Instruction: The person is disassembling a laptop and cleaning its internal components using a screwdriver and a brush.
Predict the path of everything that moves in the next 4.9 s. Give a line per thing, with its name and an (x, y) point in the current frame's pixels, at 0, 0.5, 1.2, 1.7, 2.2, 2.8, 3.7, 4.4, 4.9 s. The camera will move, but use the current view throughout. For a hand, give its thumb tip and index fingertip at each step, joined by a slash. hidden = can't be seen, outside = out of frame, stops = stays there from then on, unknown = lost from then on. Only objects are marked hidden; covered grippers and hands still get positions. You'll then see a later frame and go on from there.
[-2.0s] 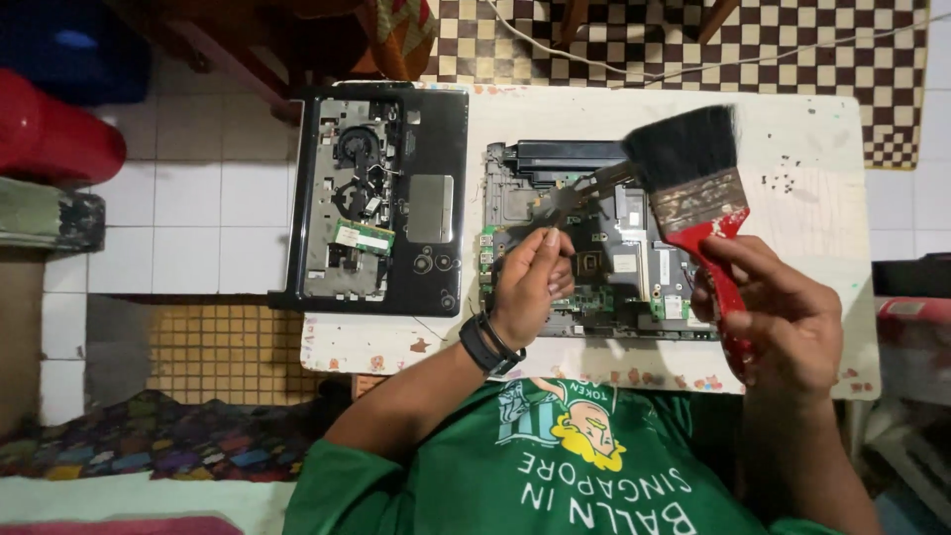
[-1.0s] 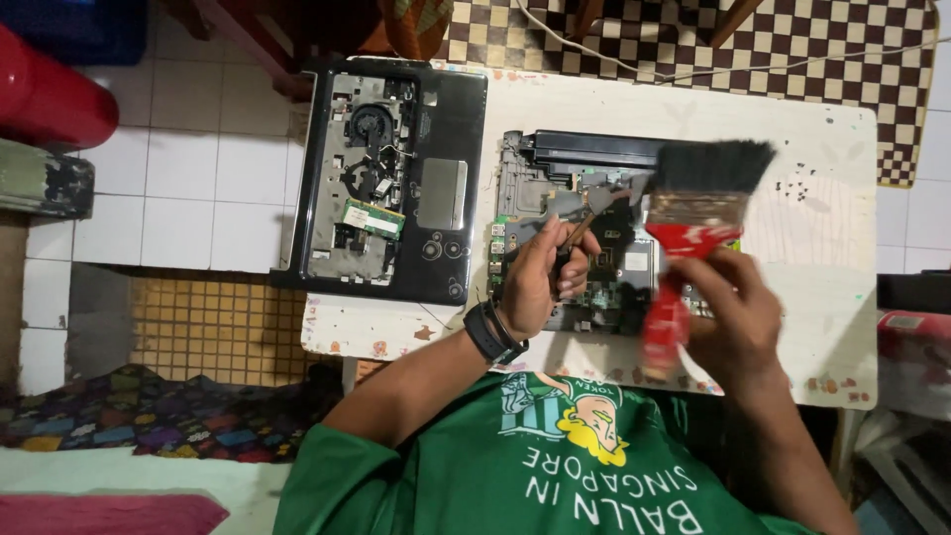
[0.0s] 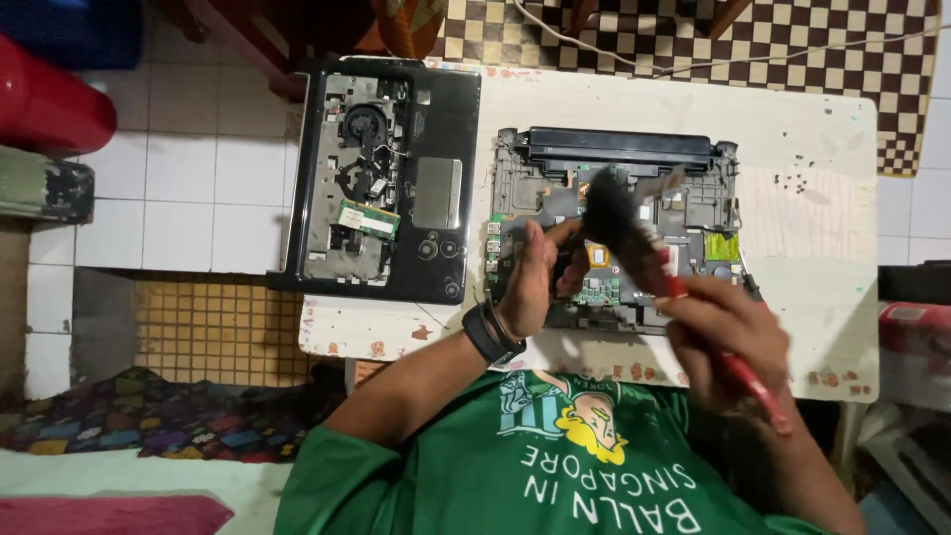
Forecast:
red-handled paintbrush: (661, 278) (705, 260) (758, 231) (672, 293) (713, 264) (706, 272) (857, 255) (840, 247) (769, 311)
laptop heatsink with copper pipe: (580, 226) (598, 219) (614, 206) (609, 208) (615, 214) (620, 217) (643, 216) (659, 245) (671, 239)
left hand: (531, 229)/(604, 239) (535, 226)/(611, 240) (568, 227)/(607, 245) (575, 235)/(578, 262) (576, 232)/(598, 254) (578, 235)/(600, 259) (620, 278)/(620, 279) (610, 288)/(612, 273) (614, 300)/(615, 286)
right hand: (674, 329)/(671, 308) (713, 325)/(704, 288) (744, 282)/(740, 253) (675, 333)/(670, 310) (715, 320)/(706, 281) (704, 333)/(702, 294) (872, 310)/(917, 272) (879, 287)/(900, 258) (799, 326)/(801, 306)

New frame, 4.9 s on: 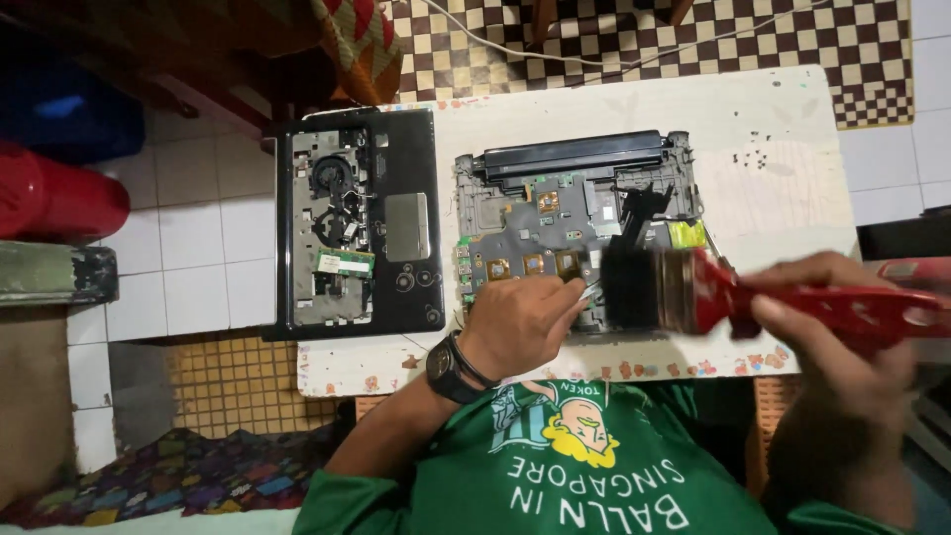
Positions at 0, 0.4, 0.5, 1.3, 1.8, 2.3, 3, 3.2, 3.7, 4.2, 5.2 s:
red-handled paintbrush: (722, 296) (791, 214) (784, 242) (767, 228) (730, 299) (818, 229) (754, 249) (703, 311) (687, 346) (769, 327) (736, 358)
laptop heatsink with copper pipe: (624, 238) (622, 257) (626, 260) (620, 258) (626, 239) (624, 255) (626, 260) (628, 241) (622, 251) (609, 240) (622, 336)
left hand: (581, 304)/(580, 291) (581, 305)/(577, 296) (583, 307)/(580, 293) (582, 305)/(582, 291) (584, 304)/(581, 297) (584, 305)/(585, 294) (583, 308)/(584, 295) (580, 303)/(580, 298) (563, 306)/(568, 311) (602, 315)/(596, 288) (605, 349)/(609, 316)
right hand: (751, 307)/(752, 286) (812, 265)/(827, 239) (827, 277)/(848, 249) (803, 256)/(814, 230) (752, 307)/(755, 284) (848, 266)/(875, 240) (779, 287)/(784, 253) (738, 350)/(733, 332) (733, 381)/(718, 379) (818, 316)/(818, 331) (698, 366)/(677, 350)

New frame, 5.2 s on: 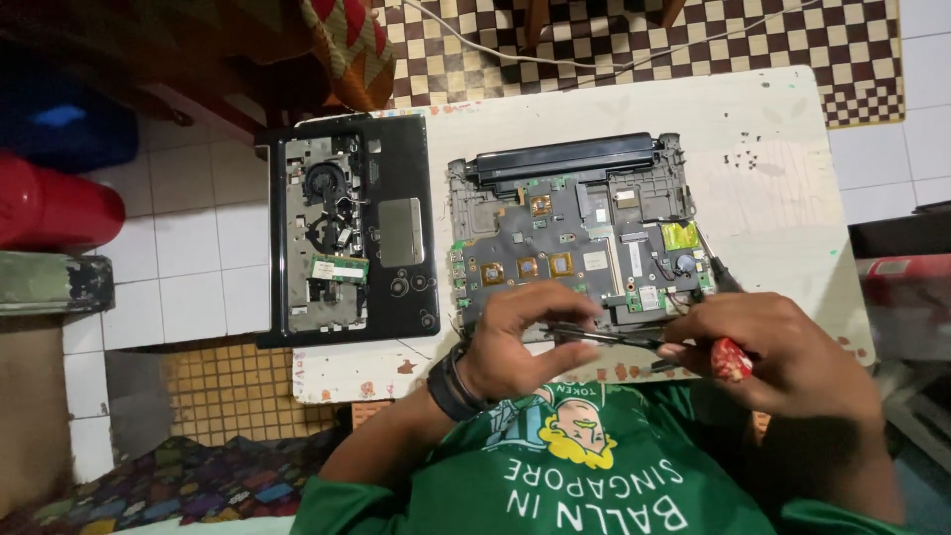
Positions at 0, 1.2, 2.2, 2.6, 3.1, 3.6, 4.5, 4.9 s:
red-handled paintbrush: (725, 357) (734, 264) (704, 291) (707, 268) (730, 248) (745, 281) (716, 308) (699, 297)
laptop heatsink with copper pipe: (612, 337) (571, 233) (558, 222) (564, 229) (573, 228) (580, 239) (643, 284) (592, 283)
left hand: (595, 350)/(598, 318) (550, 279)/(562, 244) (538, 271)/(545, 236) (543, 277)/(551, 239) (548, 278)/(556, 240) (548, 285)/(559, 252) (558, 317)/(563, 256) (535, 289)/(563, 285)
right hand: (687, 366)/(667, 350) (814, 288)/(774, 299) (780, 304)/(751, 299) (776, 304)/(743, 280) (787, 259)/(764, 261) (833, 237)/(775, 252) (752, 249)/(719, 282) (738, 278)/(697, 277)

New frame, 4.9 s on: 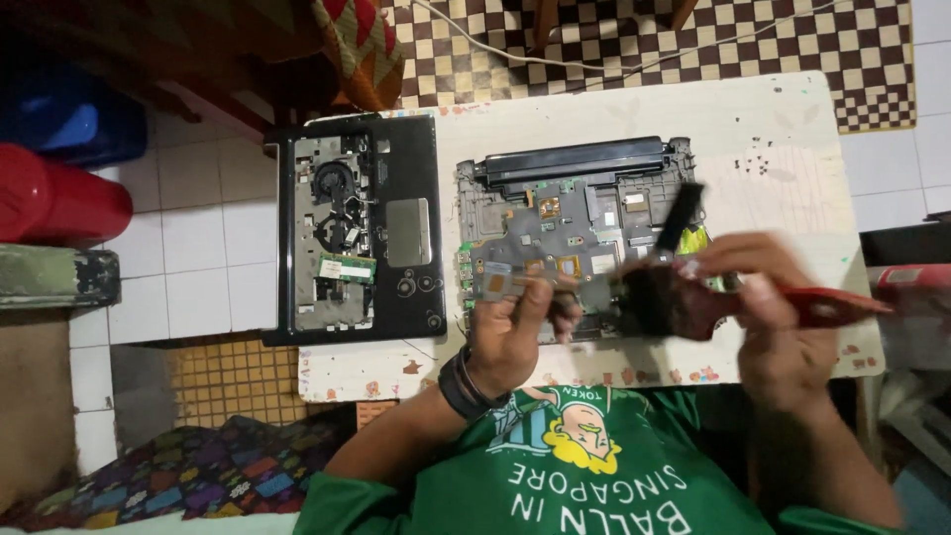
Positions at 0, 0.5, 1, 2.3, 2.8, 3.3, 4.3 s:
red-handled paintbrush: (710, 302) (724, 277) (813, 232) (665, 320) (730, 262) (655, 333) (735, 263)
laptop heatsink with copper pipe: (602, 285) (588, 269) (586, 263) (593, 253) (584, 259) (587, 256) (579, 260)
left hand: (545, 291)/(572, 287) (554, 284)/(572, 273) (549, 280)/(567, 273) (556, 284)/(561, 314) (551, 282)/(566, 278) (548, 281)/(561, 272) (546, 280)/(566, 283)
right hand: (751, 284)/(708, 282) (831, 276)/(778, 261) (922, 297)/(870, 243) (715, 388)/(686, 337) (766, 329)/(756, 283) (700, 389)/(670, 340) (797, 320)/(772, 282)

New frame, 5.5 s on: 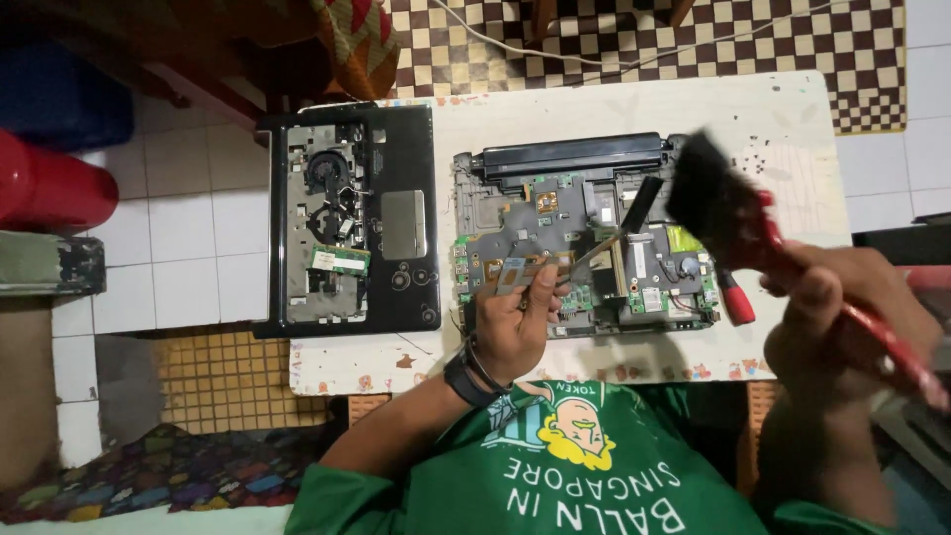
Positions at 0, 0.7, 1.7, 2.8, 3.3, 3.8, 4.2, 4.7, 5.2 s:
red-handled paintbrush: (761, 238) (707, 289) (699, 287) (784, 279) (724, 349) (686, 363) (641, 371) (750, 315) (759, 270)
laptop heatsink with copper pipe: (584, 260) (584, 263) (583, 260) (591, 296) (576, 335) (564, 267) (554, 254) (549, 246) (579, 253)
left hand: (550, 279)/(564, 278) (552, 278)/(564, 281) (552, 278)/(564, 287) (557, 282)/(574, 297) (549, 289)/(551, 326) (575, 309)/(587, 276) (578, 293)/(593, 276) (564, 286)/(584, 278) (572, 288)/(590, 295)
right hand: (817, 281)/(780, 266) (758, 280)/(732, 295) (758, 300)/(724, 302) (880, 256)/(823, 279) (682, 352)/(666, 336) (631, 359)/(644, 340) (596, 345)/(609, 322) (876, 366)/(788, 274) (841, 304)/(784, 299)

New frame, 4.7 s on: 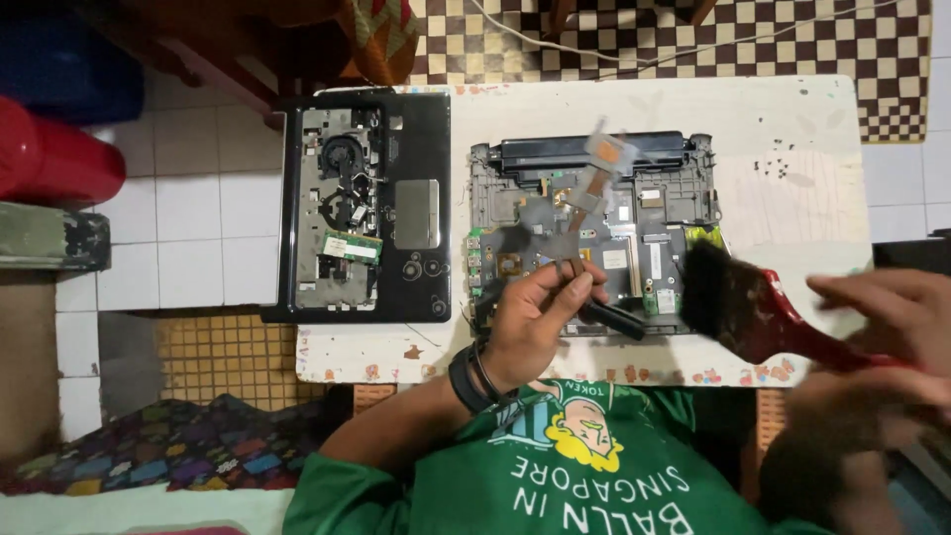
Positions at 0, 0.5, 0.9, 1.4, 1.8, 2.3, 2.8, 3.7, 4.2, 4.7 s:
red-handled paintbrush: (776, 322) (786, 277) (732, 314) (846, 269) (813, 326) (774, 297) (758, 333) (825, 295) (783, 318) (775, 260)
laptop heatsink with copper pipe: (569, 242) (600, 251) (611, 266) (613, 253) (607, 264) (612, 277) (601, 282) (617, 308) (615, 293) (608, 282)
left hand: (583, 284)/(603, 277) (592, 286)/(608, 294) (595, 289)/(607, 299) (596, 288)/(614, 288) (553, 261)/(587, 252) (579, 262)/(600, 264) (584, 268)/(603, 272) (602, 294)/(611, 292) (595, 281)/(604, 281) (590, 269)/(597, 265)
right hand: (911, 380)/(815, 282) (874, 316)/(810, 307) (854, 321)/(815, 325) (921, 292)/(910, 314) outside/(878, 338) (872, 278)/(809, 301) (889, 297)/(829, 318) (920, 280)/(902, 264) (922, 317)/(852, 310) (868, 263)/(812, 280)

